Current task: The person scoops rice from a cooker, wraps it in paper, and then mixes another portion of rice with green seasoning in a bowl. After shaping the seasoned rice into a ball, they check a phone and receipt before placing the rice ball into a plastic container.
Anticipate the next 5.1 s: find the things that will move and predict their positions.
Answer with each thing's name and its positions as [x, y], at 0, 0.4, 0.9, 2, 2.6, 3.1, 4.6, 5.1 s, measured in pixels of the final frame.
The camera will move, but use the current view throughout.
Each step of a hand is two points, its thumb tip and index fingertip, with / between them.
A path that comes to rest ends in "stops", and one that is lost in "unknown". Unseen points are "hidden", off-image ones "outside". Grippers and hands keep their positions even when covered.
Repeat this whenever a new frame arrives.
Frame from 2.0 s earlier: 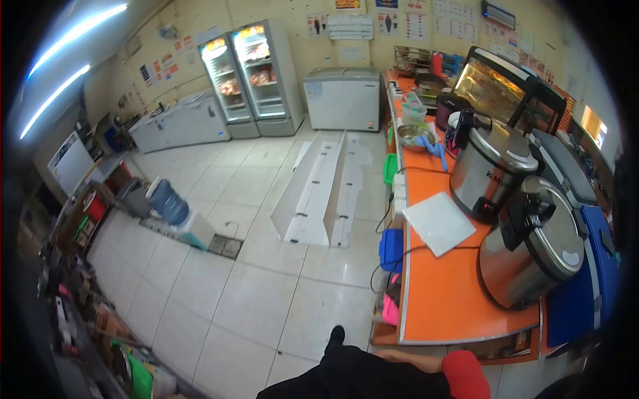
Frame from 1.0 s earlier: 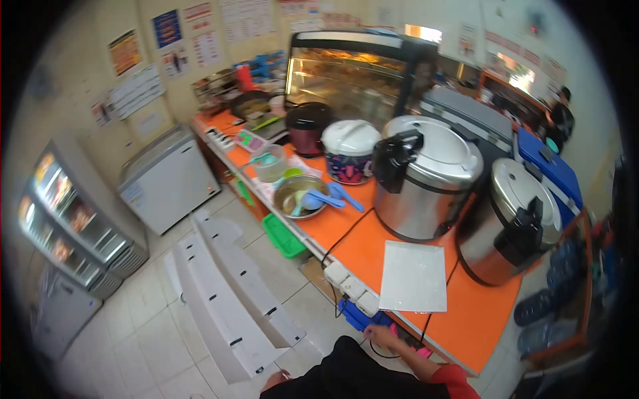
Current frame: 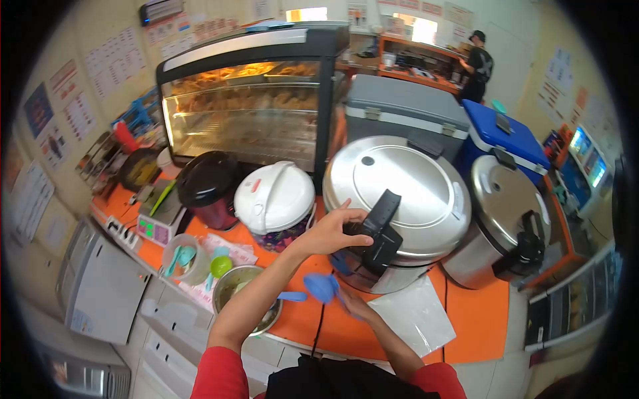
large steel rice cooker lid: [397, 198] [432, 125] [436, 108] [437, 113] [438, 110] [438, 116] [400, 190] [401, 190]
blue rice scoop: [323, 288] [451, 275] [374, 194] [387, 223] [387, 259] [387, 231] [309, 314] [195, 247]
portion of cooked rice: hidden hidden hidden hidden hidden [379, 235] [288, 306] [168, 246]
left hand: [371, 239]/[375, 225] [449, 100]/[441, 100] [439, 33]/[450, 53] [440, 33]/[446, 43] [432, 30]/[447, 45] [443, 34]/[447, 48] [358, 252]/[367, 202] [223, 325]/[212, 307]
right hand: [338, 292]/[336, 291] [467, 274]/[465, 266] [379, 185]/[386, 186] [388, 216]/[402, 220] [391, 248]/[399, 256] [386, 219]/[402, 226] [312, 317]/[308, 327] [196, 240]/[199, 252]

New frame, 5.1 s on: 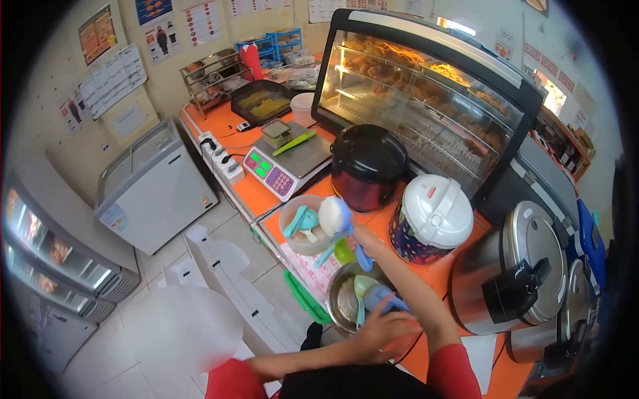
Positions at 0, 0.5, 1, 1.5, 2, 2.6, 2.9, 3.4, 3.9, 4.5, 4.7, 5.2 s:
blue rice scoop: [339, 221] [417, 275] [440, 324] stops
plastic pack of wrapping papers: [479, 359] [479, 359] [479, 359] [471, 367] [462, 369] [438, 378] [439, 378] [445, 376] stops
portion of cooked rice: [330, 214] [316, 231] stops
left hand: [405, 339]/[419, 323] [343, 308]/[350, 302] [419, 380]/[431, 381] [454, 390]/[460, 376] [449, 369]/[459, 357] [454, 384]/[464, 371] [462, 379]/[473, 369] [465, 375]/[475, 364] [461, 389]/[473, 373] [455, 387]/[464, 383] [457, 389]/[468, 382] [433, 371]/[439, 359]
right hand: [350, 217]/[346, 231] [425, 283]/[419, 283] [451, 353]/[451, 350] [473, 378]/[482, 376] [466, 385]/[470, 384] [469, 379]/[471, 373] [468, 382]/[469, 381] outside/[458, 396] outside [466, 387]/[468, 383] stops

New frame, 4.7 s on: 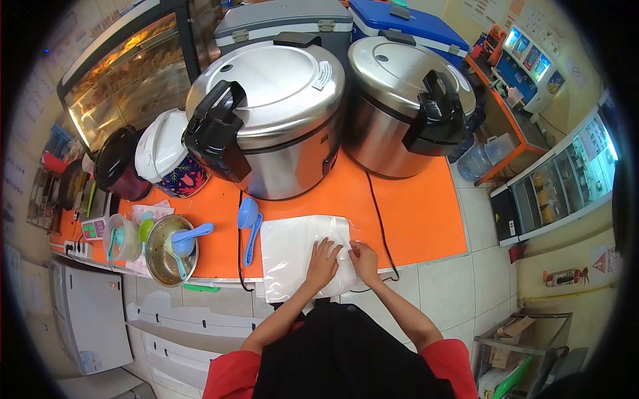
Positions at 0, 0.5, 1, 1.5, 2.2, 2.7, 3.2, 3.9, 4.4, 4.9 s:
plastic pack of wrapping papers: [307, 257] [310, 256] [308, 256] [240, 254] stops
white wrapping paper sheet: hidden [316, 254] [406, 218] [323, 261] [310, 259] [277, 255] stops
lime green knife: [91, 199] [91, 199] [91, 199] [91, 199] [91, 199] [91, 199] [91, 199] [89, 196] [81, 191] [67, 204]
left hand: [335, 259]/[339, 244] [282, 263]/[274, 248] [310, 254]/[303, 236] [290, 258]/[290, 252] [285, 266]/[277, 265] [233, 307]/[225, 296] [156, 343]/[159, 336] [76, 246]/[69, 244] [78, 205]/[69, 196] [65, 200]/[74, 197]
right hand: [349, 249]/[353, 242] [350, 247]/[356, 243] [430, 227]/[430, 222] [327, 294]/[320, 284] [297, 252]/[290, 235] [287, 270]/[269, 253] [129, 330]/[125, 332] [88, 202]/[85, 203] [79, 196]/[77, 195] [67, 210]/[65, 206]

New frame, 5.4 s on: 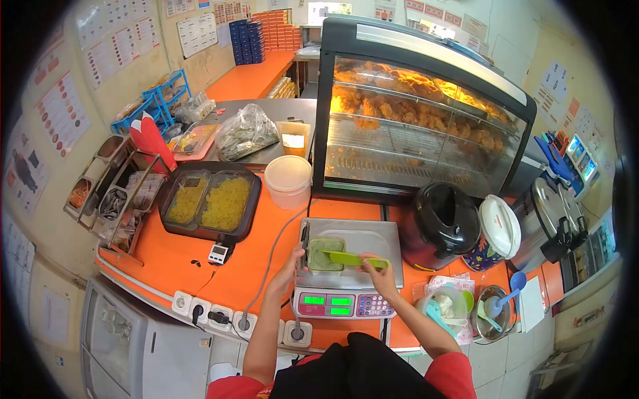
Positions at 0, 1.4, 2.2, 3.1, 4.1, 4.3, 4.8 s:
lime green knife: [355, 260] [480, 319] [479, 319] [354, 263] stops
teal rice scoop: [434, 311] [434, 311] [434, 311] [434, 311] [433, 296] [436, 283] [435, 284]
white plastic spoon: [450, 322] [450, 322] hidden [447, 320] [451, 308] [448, 314] [449, 317]
portion of cooked rice: [444, 304] [444, 304] [444, 304] [444, 304] [447, 316] stops
left hand: [300, 248]/[300, 244] [301, 257]/[291, 249] [345, 264]/[323, 240] [450, 350]/[457, 339] [427, 328]/[421, 326] [429, 313]/[423, 309] [430, 312]/[427, 309]
right hand: [362, 262]/[359, 256] [482, 323]/[484, 318] [480, 324]/[479, 324] [458, 322]/[460, 315] [464, 304]/[465, 304] [461, 310]/[464, 310] [459, 310]/[461, 311]

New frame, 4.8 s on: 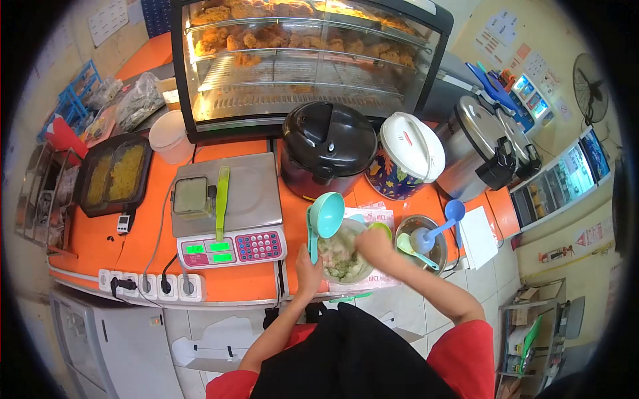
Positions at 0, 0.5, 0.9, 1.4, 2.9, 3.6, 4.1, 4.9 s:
white plastic spoon: [351, 255] [349, 242] [351, 248] [349, 274] [341, 260] [355, 273] [351, 262] [344, 246]
right hand: [360, 246]/[364, 247] [355, 242]/[360, 244] [361, 257]/[367, 257] [363, 267]/[366, 268] [358, 255]/[360, 257] [369, 270]/[372, 272] [358, 265]/[359, 265] [359, 252]/[361, 254]

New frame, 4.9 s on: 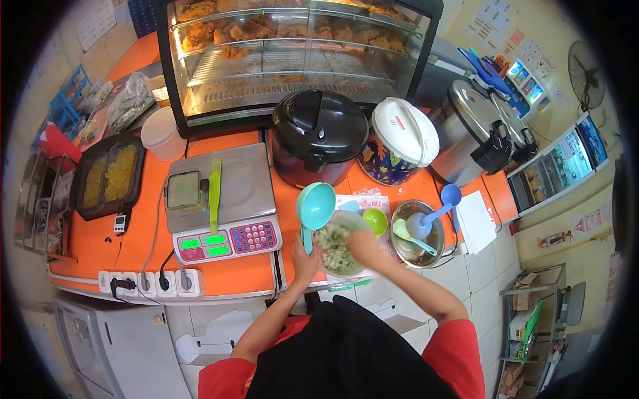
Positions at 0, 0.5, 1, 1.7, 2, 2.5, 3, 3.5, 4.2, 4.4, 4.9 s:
teal rice scoop: [316, 207] [314, 208] [312, 209] [308, 210] [307, 205] [310, 207] [310, 206] [306, 219] [337, 241] [313, 228] [317, 210]
white plastic spoon: [339, 233] [343, 249] [338, 240] [339, 246] [347, 236] [343, 247] [337, 242] [354, 249] [365, 243] [366, 238] [348, 246]
portion of cooked rice: [337, 248] [337, 249] [335, 255] [334, 248] [338, 247] [339, 253] [336, 252] [341, 251] [354, 257] [346, 255] [340, 255]
left hand: [314, 239]/[307, 236] [314, 240]/[307, 238] [315, 239]/[309, 236] [318, 238]/[313, 228] [316, 239]/[312, 233] [316, 238]/[311, 231] [317, 239]/[310, 233] [292, 256]/[287, 252] [314, 272]/[311, 277] [304, 263]/[299, 266] [318, 251]/[312, 246]
right hand: [354, 239]/[357, 241] [350, 244]/[355, 246] [351, 247]/[354, 249] [341, 243]/[340, 253] [354, 248]/[352, 248] [359, 250]/[362, 250] [342, 244]/[343, 248] [369, 264]/[364, 264] [392, 270]/[388, 258] [383, 251]/[381, 251] [357, 259]/[361, 260]

